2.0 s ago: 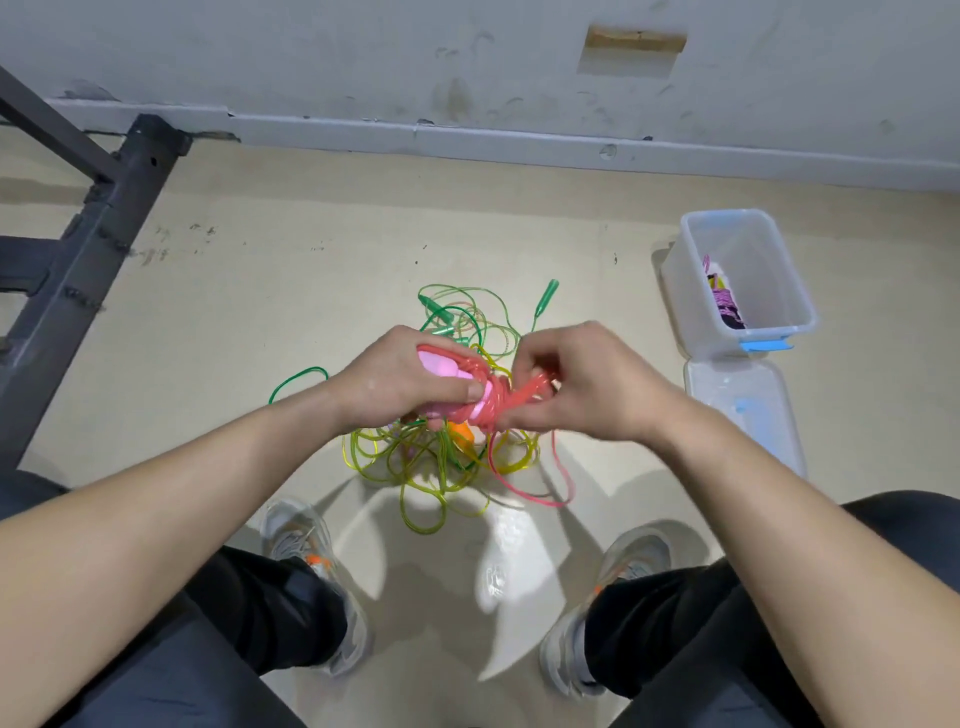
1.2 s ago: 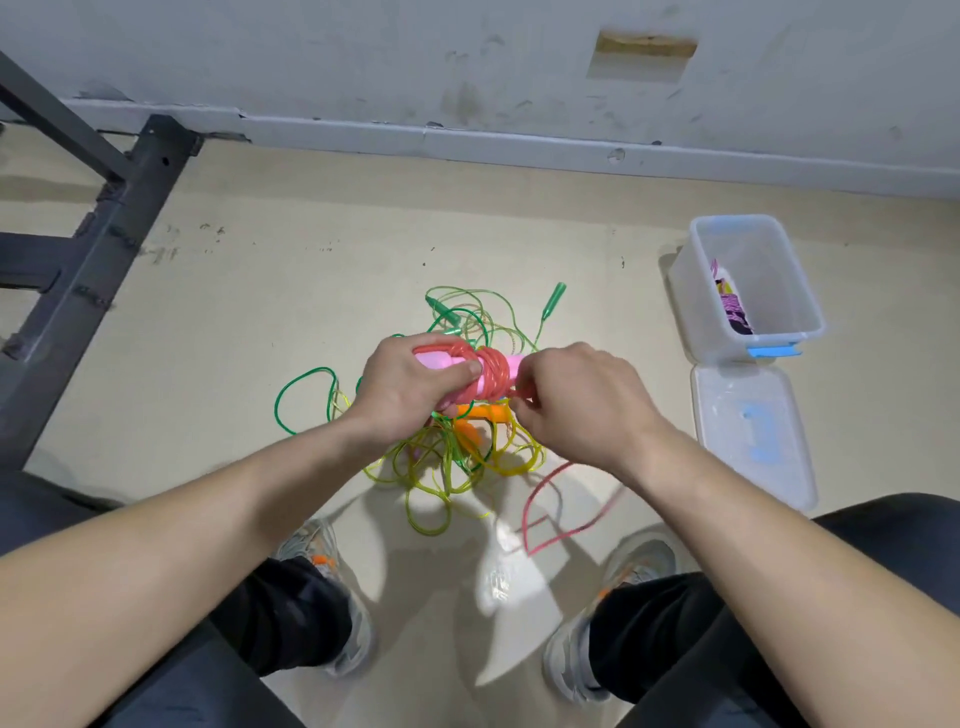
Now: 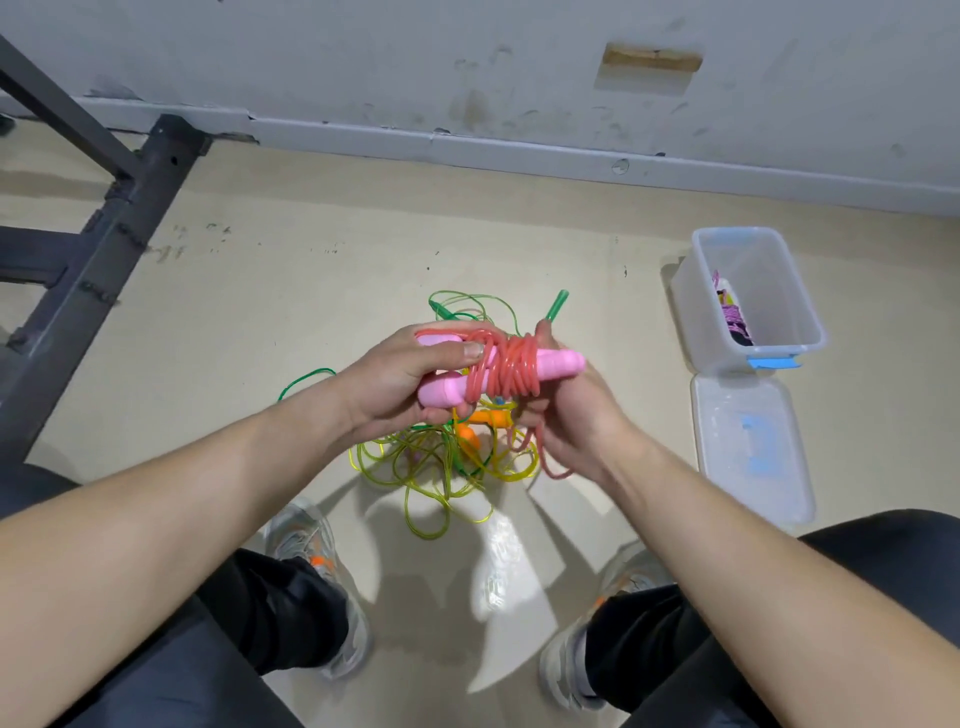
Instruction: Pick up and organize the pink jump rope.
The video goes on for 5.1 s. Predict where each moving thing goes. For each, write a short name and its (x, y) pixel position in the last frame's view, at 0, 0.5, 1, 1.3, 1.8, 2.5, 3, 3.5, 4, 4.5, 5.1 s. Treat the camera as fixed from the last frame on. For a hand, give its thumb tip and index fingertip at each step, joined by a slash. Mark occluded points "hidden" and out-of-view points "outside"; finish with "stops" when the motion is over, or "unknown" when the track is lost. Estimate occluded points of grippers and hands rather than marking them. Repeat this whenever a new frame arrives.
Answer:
pink jump rope: (502, 369) (494, 386) (504, 399) (491, 358) (497, 352) (514, 392) (502, 401) (494, 419) (469, 437) (462, 446) (458, 461)
left hand: (490, 358)/(509, 343) (493, 374)/(489, 354) (500, 391)/(516, 373) (475, 346)/(489, 335) (477, 341)/(489, 332) (493, 394)/(503, 360) (494, 408)/(503, 377) (490, 421)/(488, 406) (466, 425)/(466, 397) (467, 435)/(467, 413) (462, 454)/(466, 441)
right hand: (523, 329)/(512, 355) (510, 407)/(521, 401) (532, 347)/(534, 377) (544, 342)/(559, 356) (542, 357)/(527, 383) (534, 410)/(573, 439) (515, 423)/(553, 425) (535, 434)/(538, 440) (555, 481)/(528, 458) (518, 457)/(511, 455) (510, 465)/(465, 490)

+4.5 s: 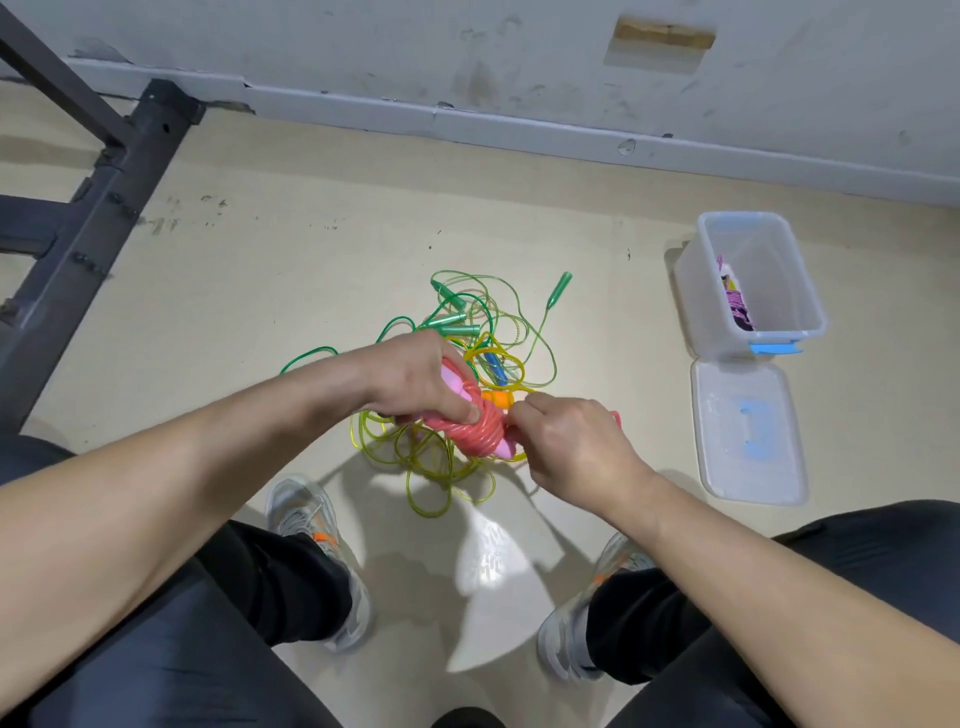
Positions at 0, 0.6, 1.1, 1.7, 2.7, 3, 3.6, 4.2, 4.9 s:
pink jump rope: (474, 423) (470, 437) (491, 406) (513, 396) (507, 397) (507, 395) (514, 398) (509, 405) (503, 414)
left hand: (479, 412)/(478, 390) (474, 431)/(478, 418) (491, 406)/(489, 395) (494, 359)/(505, 358) (471, 340)/(486, 357) (492, 354)/(491, 359) (473, 348)/(494, 344) (490, 362)/(496, 357) (475, 365)/(475, 356)
right hand: (529, 435)/(523, 433) (523, 442)/(478, 466) (493, 369)/(501, 404) (541, 305)/(509, 320) (528, 326)/(538, 334) (540, 327)/(556, 335) (528, 336)/(545, 343) (519, 345)/(521, 354) (498, 363)/(495, 368)

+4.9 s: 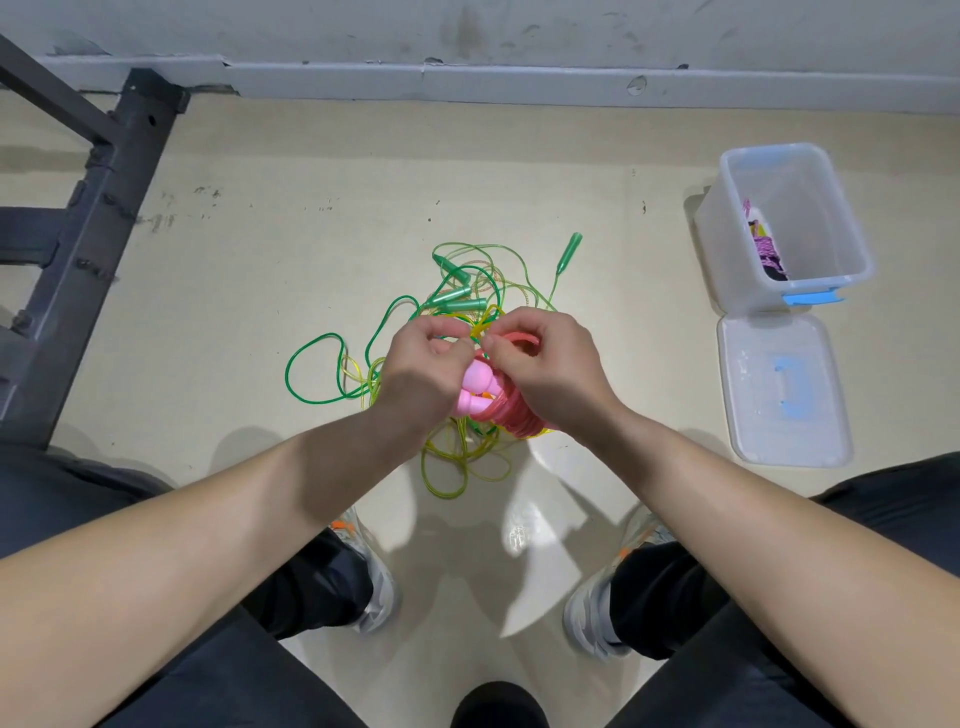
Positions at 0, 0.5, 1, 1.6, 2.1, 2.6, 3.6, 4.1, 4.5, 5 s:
pink jump rope: (501, 396) (504, 395) (508, 393) (518, 404) (496, 388) (477, 359) (458, 338) (454, 336) (450, 325) (453, 306)
left hand: (467, 345)/(467, 335) (436, 377)/(466, 351) (463, 345)/(482, 325) (481, 329)/(483, 328) (530, 322)/(501, 291) (479, 294)/(462, 301) (446, 289)/(446, 298) (443, 291)/(444, 298) (428, 287)/(431, 293) (416, 270)/(426, 279)
right hand: (491, 342)/(488, 347) (496, 358)/(494, 359) (514, 324)/(507, 331) (466, 355)/(492, 362) (486, 309)/(467, 348) (496, 336)/(473, 319) (505, 376)/(470, 359) (483, 355)/(468, 317) (493, 333)/(496, 318) (499, 315)/(503, 320)

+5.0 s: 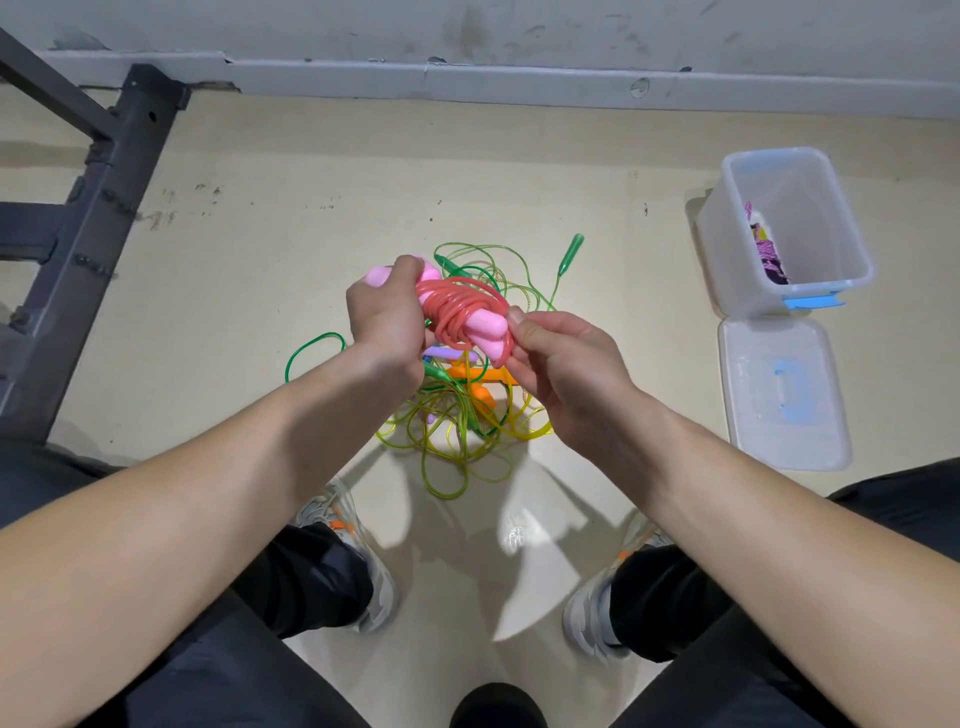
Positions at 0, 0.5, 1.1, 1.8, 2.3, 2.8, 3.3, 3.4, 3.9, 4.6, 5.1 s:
pink jump rope: (458, 308) (442, 301) (496, 298) (511, 297) (507, 287) (507, 287) (500, 293) (502, 279) (501, 288) (553, 300) (551, 312)
left hand: (421, 271)/(431, 280) (402, 263)/(411, 273) (465, 288)/(448, 305) (507, 293)/(501, 317) (499, 294)/(499, 321) (491, 288)/(488, 305) (485, 285)/(487, 310) (486, 276)/(495, 298) (495, 290)/(477, 318) (496, 348)/(486, 306) (507, 344)/(484, 300)
right hand: (504, 317)/(508, 322) (473, 355)/(475, 326) (551, 299)/(545, 289) (569, 292)/(551, 274) (555, 271)/(557, 257) (556, 291)/(552, 268) (550, 320)/(535, 280) (549, 310)/(537, 267) (522, 277)/(538, 285) (570, 294)/(552, 303) (563, 298)/(552, 308)

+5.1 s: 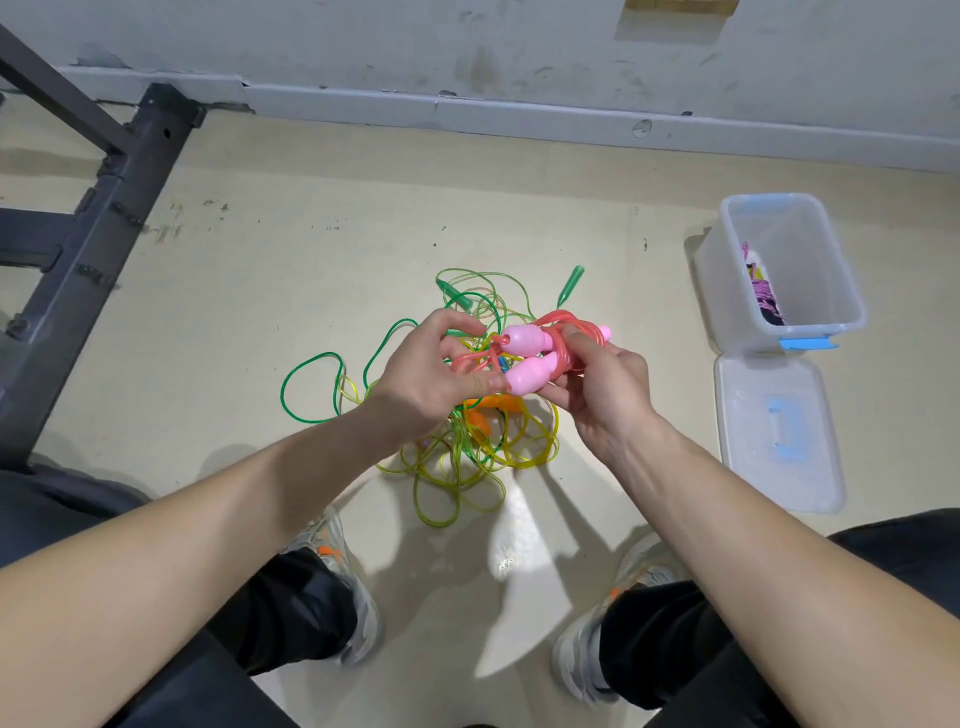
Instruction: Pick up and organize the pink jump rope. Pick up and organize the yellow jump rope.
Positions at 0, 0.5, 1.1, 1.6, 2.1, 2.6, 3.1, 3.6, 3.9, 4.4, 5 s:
pink jump rope: (550, 348) (552, 351) (577, 356) (597, 363) (641, 326) (842, 218) (822, 239) (755, 300) (741, 299) (719, 299) (719, 299)
yellow jump rope with orange handles: (497, 416) (497, 416) (497, 416) (497, 416) (497, 416) (497, 416) (497, 416) (497, 416) (497, 416) (497, 416) (508, 290)
left hand: (505, 379)/(484, 334) (508, 361)/(508, 348) (550, 374)/(551, 383) (537, 407)/(526, 444) (617, 320)/(597, 323) (915, 135)/(896, 141) (859, 170)/(831, 193) (775, 255)/(774, 245) (674, 255)/(670, 250) (466, 383)/(474, 381) (453, 380)/(438, 362)
right hand: (563, 335)/(551, 344) (565, 342)/(555, 346) (540, 337)/(598, 338) (572, 362)/(620, 345) (630, 297)/(639, 311) (826, 265)/(822, 217) (796, 268)/(822, 260) (774, 315)/(781, 311) (723, 267)/(722, 274) (519, 388)/(509, 382) (549, 370)/(550, 372)

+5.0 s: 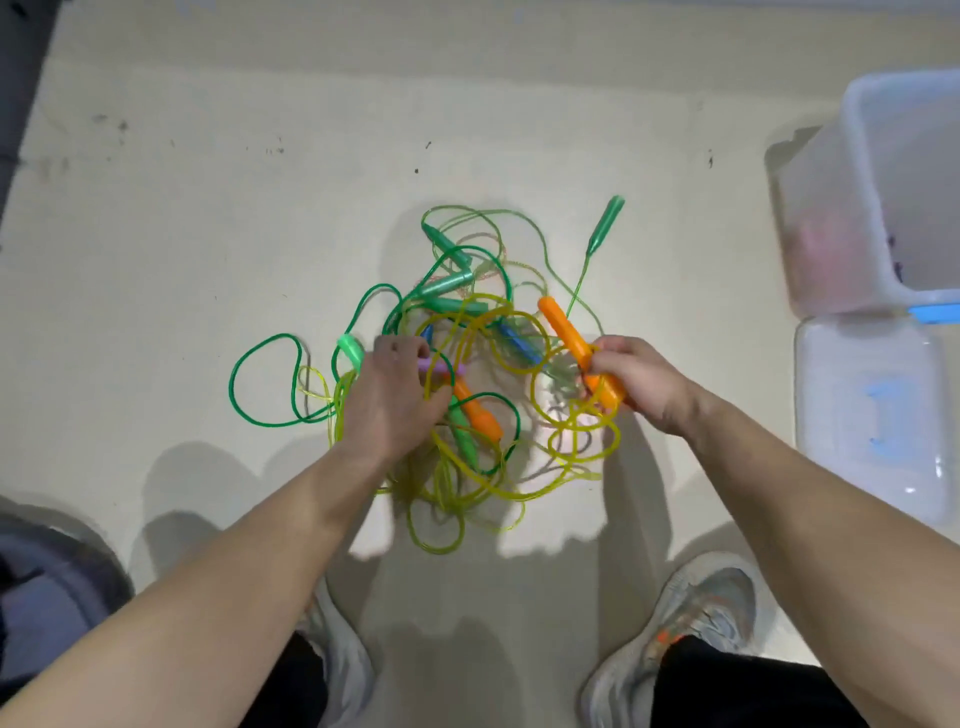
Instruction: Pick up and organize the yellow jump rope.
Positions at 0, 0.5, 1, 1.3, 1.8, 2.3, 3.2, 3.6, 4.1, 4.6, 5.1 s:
yellow jump rope with orange handles: (547, 393) (600, 343) (604, 330) (655, 380) (692, 363) (591, 357) (722, 161) (607, 325) (537, 344) (616, 286) (590, 302)
left hand: (447, 384)/(425, 358) (606, 389)/(593, 400) (372, 331)/(409, 355) (473, 397)/(411, 325) (559, 519)/(519, 540) (463, 119)/(532, 168) (410, 375)/(414, 420) (362, 346)/(387, 369) (407, 150)/(522, 202) (457, 363)/(474, 413) (495, 180)/(585, 344)
right hand: (582, 372)/(584, 373) (682, 311)/(662, 323) (809, 436)/(806, 427) (928, 373)/(837, 385) unknown

